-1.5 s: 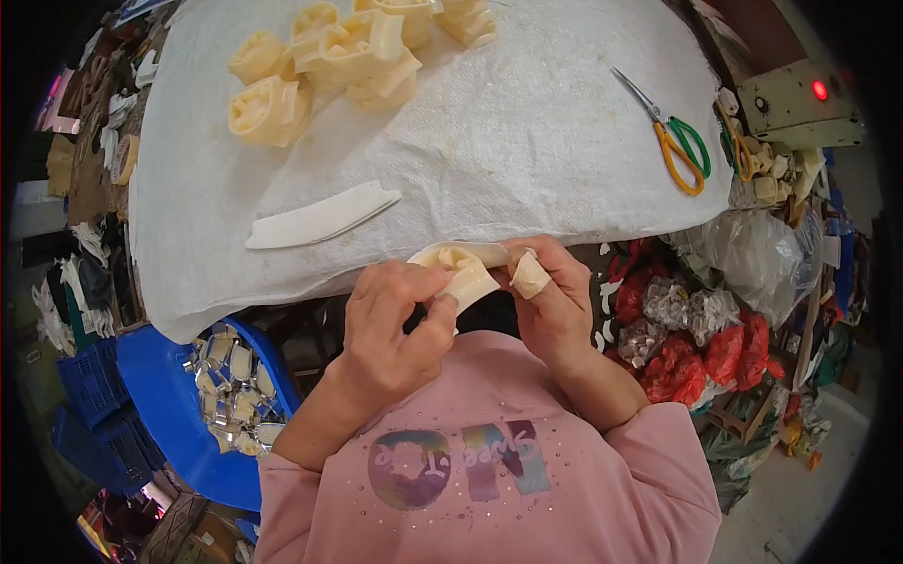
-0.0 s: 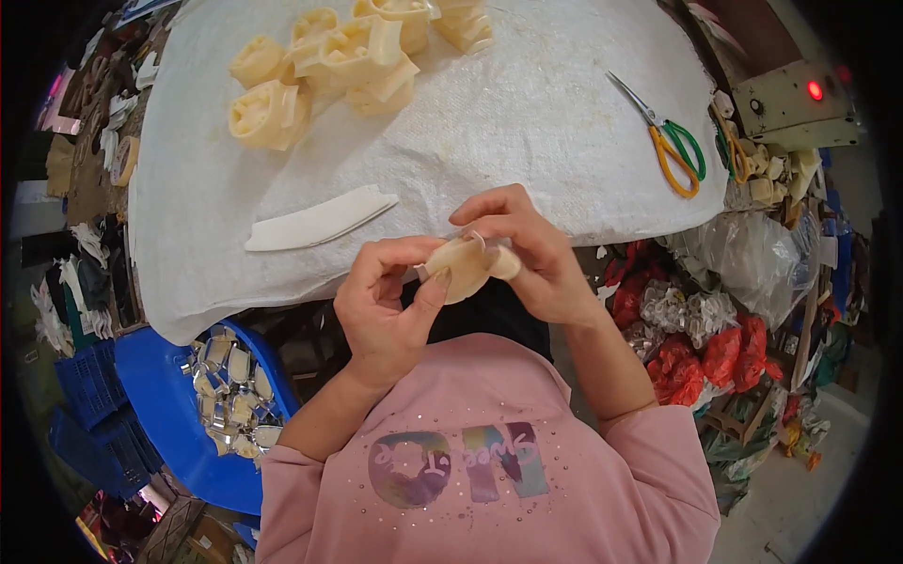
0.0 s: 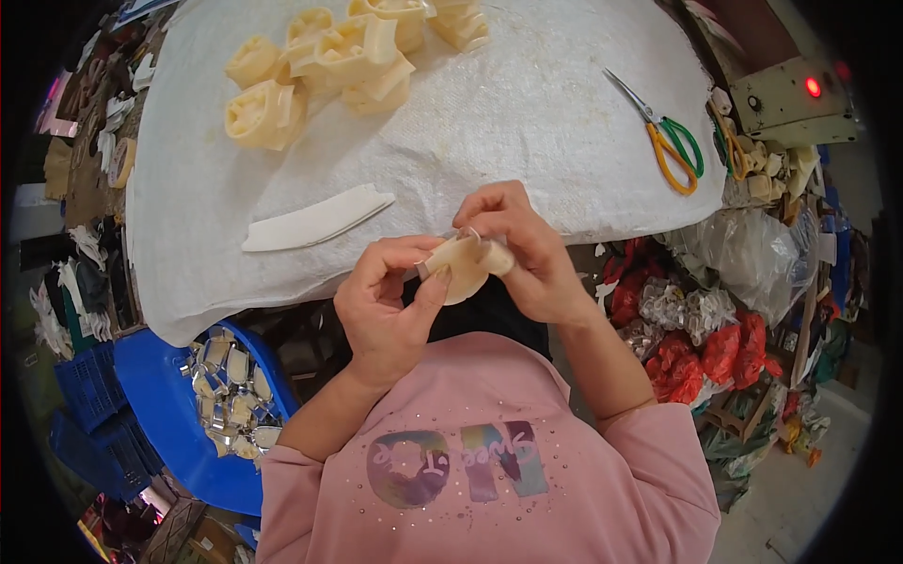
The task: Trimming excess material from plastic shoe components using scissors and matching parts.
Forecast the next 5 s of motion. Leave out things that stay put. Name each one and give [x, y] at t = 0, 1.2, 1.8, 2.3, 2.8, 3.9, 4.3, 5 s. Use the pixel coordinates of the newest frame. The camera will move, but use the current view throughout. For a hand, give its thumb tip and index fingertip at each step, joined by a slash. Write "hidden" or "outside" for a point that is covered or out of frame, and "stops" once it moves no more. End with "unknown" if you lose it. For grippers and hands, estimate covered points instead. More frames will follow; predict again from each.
cream plastic shoe heel with silver wrap: [459, 268] [474, 277] [472, 260] [451, 271] [444, 291] [433, 270] [438, 274] [429, 260]
left hand: [445, 269]/[431, 258] [461, 271]/[450, 256] [467, 313]/[466, 290] [426, 261]/[449, 224] [423, 255]/[446, 228] [387, 232]/[401, 184] [405, 252]/[419, 212] [368, 238]/[415, 195]
right hand: [471, 263]/[459, 232] [480, 251]/[480, 236] [482, 285]/[471, 188] [461, 300]/[469, 214] [451, 322]/[448, 235] [464, 266]/[424, 215] [466, 263]/[433, 213] [473, 248]/[428, 206]

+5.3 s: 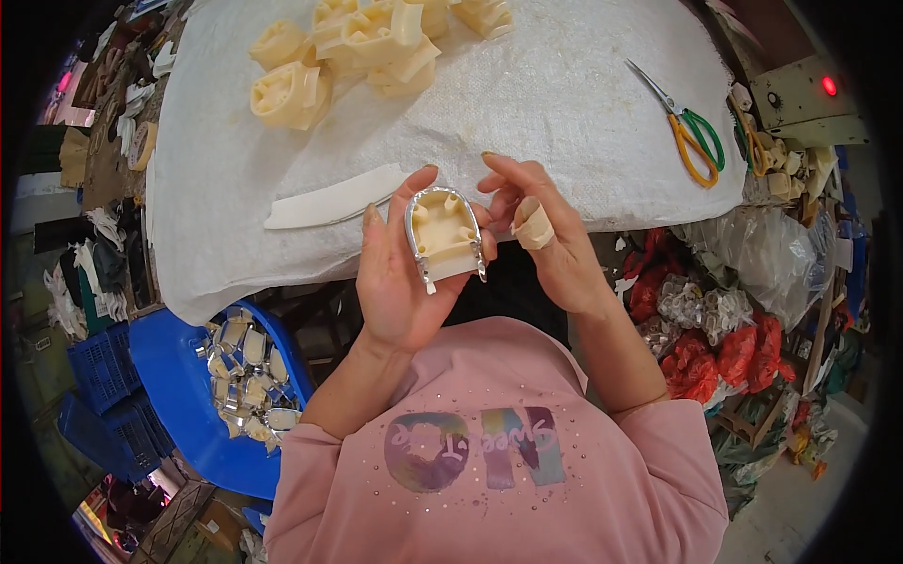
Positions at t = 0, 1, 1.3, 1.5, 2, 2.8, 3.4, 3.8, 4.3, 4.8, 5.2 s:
cream plastic shoe heel with silver wrap: [444, 235] [488, 260] [488, 258] [487, 251] [479, 232] [472, 213] [440, 209] [460, 207] [502, 200] [505, 192] [496, 194]
scissors with green and orange handles: [677, 118] [677, 118] [677, 118] [677, 118] [677, 118] [677, 118] [677, 118] [674, 115] [677, 149] [594, 261] [574, 261]
left hand: [360, 204]/[433, 170] [465, 281]/[480, 212] [483, 274]/[476, 211] [490, 267]/[471, 207] [494, 241]/[469, 180] [484, 235]/[466, 155] [414, 234]/[441, 159] [448, 231]/[450, 160] [502, 239]/[492, 160] [490, 222]/[505, 161] [492, 223]/[502, 165]
right hand: [509, 214]/[487, 163] [507, 214]/[507, 225] [506, 202]/[491, 215] [520, 203]/[488, 213] [515, 208]/[482, 186] [463, 254]/[486, 162] [668, 176]/[676, 148] [698, 163]/[698, 131] [683, 182]/[696, 130] [580, 302]/[570, 266] [568, 303]/[549, 269]

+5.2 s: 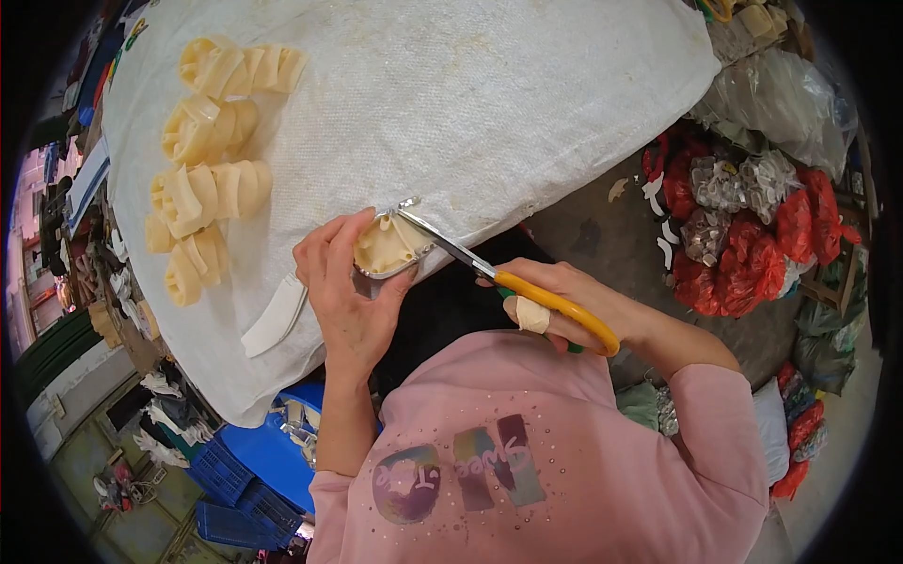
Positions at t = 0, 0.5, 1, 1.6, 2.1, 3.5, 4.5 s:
scissors with green and orange handles: [501, 278] [493, 281] [514, 286] [535, 147] [478, 107] [454, 209] [413, 301]
right hand: [511, 328]/[486, 287] [502, 320]/[483, 297] [513, 333]/[499, 279] [526, 194]/[475, 107] [449, 127]/[423, 87] [465, 218]/[440, 153] [512, 239]/[470, 155]

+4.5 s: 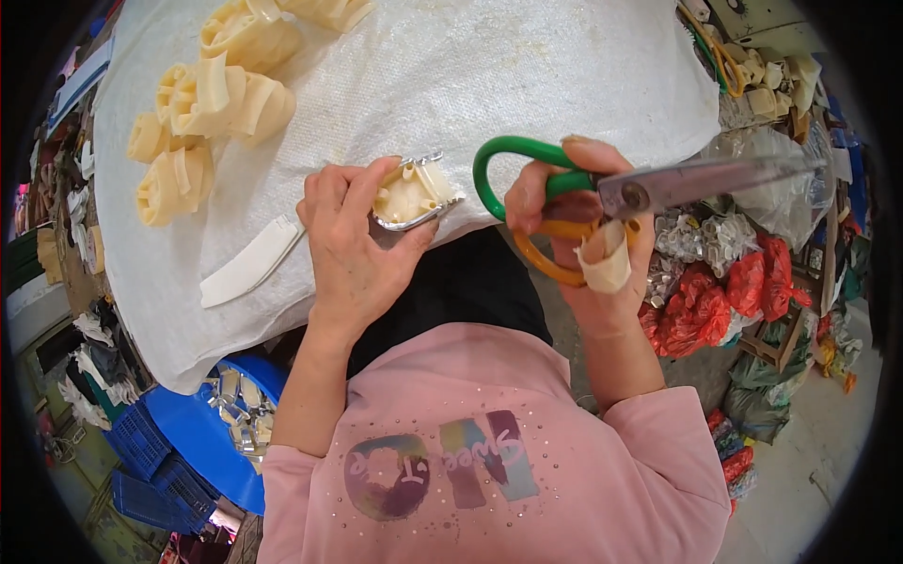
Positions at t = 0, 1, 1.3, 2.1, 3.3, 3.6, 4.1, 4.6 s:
cream plastic shoe heel with silver wrap: [413, 195] [422, 193] [420, 190] [405, 193] [223, 328] [220, 422] hidden hidden
scissors with green and orange handles: [621, 196] [625, 170] [636, 159] [578, 143] [608, 38] [595, 34] [595, 42] [601, 36]
left hand: [418, 227]/[397, 165] [424, 220]/[405, 160] [428, 217]/[405, 162] [416, 219]/[393, 160] [252, 339]/[195, 317] [234, 412]/[204, 421] [214, 379]/[179, 378] [379, 272]/[381, 238]
right hand: [575, 213]/[549, 134] [563, 190]/[544, 113] [568, 170]/[545, 98] [539, 157]/[516, 105] [618, 55]/[625, 20] [610, 57]/[617, 29] [597, 70]/[612, 38] [605, 81]/[624, 47]

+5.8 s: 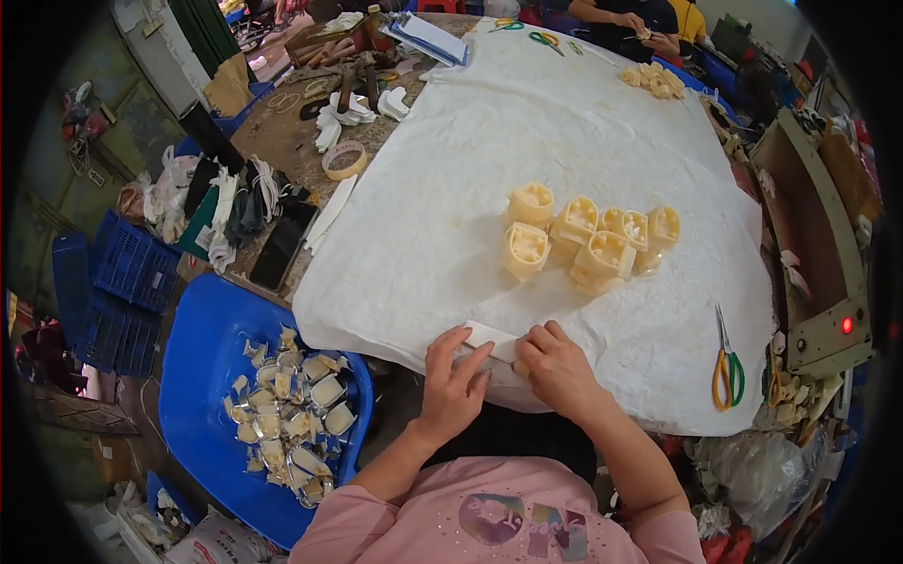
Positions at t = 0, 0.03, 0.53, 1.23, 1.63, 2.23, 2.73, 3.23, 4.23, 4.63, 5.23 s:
curved white and silver strip: [498, 343] [497, 341] [499, 343] [501, 336] [500, 338] [517, 335] [674, 323] [664, 334] [562, 352] [562, 342] [554, 345]
left hand: [484, 374]/[491, 346] [483, 375]/[491, 347] [480, 363]/[492, 333] [489, 355]/[497, 328] [494, 362]/[514, 348] [484, 367]/[504, 353] [487, 366]/[504, 351] [495, 364]/[502, 335] [562, 355]/[575, 339] [555, 340]/[572, 326] [548, 342]/[565, 331]
right hand: [527, 367]/[525, 353] [528, 366]/[524, 354] [528, 367]/[525, 359] [522, 364]/[522, 356] [521, 356]/[524, 350] [534, 345]/[535, 335] [672, 340]/[673, 333] [658, 351]/[667, 348] [581, 390]/[589, 375] [658, 305]/[682, 264] [650, 269]/[662, 211]

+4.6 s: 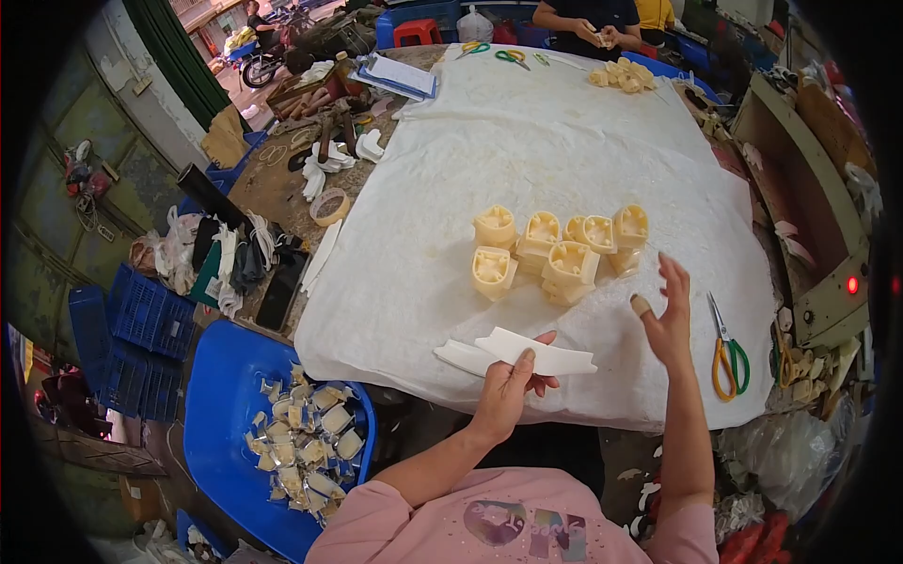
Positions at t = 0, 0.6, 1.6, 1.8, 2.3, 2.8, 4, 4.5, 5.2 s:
curved white and silver strip: [536, 354] [529, 358] [526, 366] [525, 364] [519, 367] [510, 366] [509, 370] [488, 366] [488, 362]
stack of cream plastic shoe heels: [629, 235] [632, 232] [632, 239] [632, 239] [643, 239] [646, 235] [628, 232] [643, 231] [695, 244]
left hand: [529, 353]/[549, 337] [522, 355]/[542, 343] [518, 359]/[541, 348] [516, 359]/[538, 348] [508, 363]/[530, 351] [498, 360]/[522, 348] [500, 366]/[522, 353] [472, 358]/[492, 344] [467, 354]/[493, 339]
right hand: [639, 303]/[656, 258] [631, 269]/[632, 209] [627, 268]/[625, 217] [626, 268]/[626, 216] [630, 265]/[643, 215] [627, 261]/[651, 213] [631, 264]/[613, 213] [629, 264]/[636, 207] [675, 261]/[716, 231]

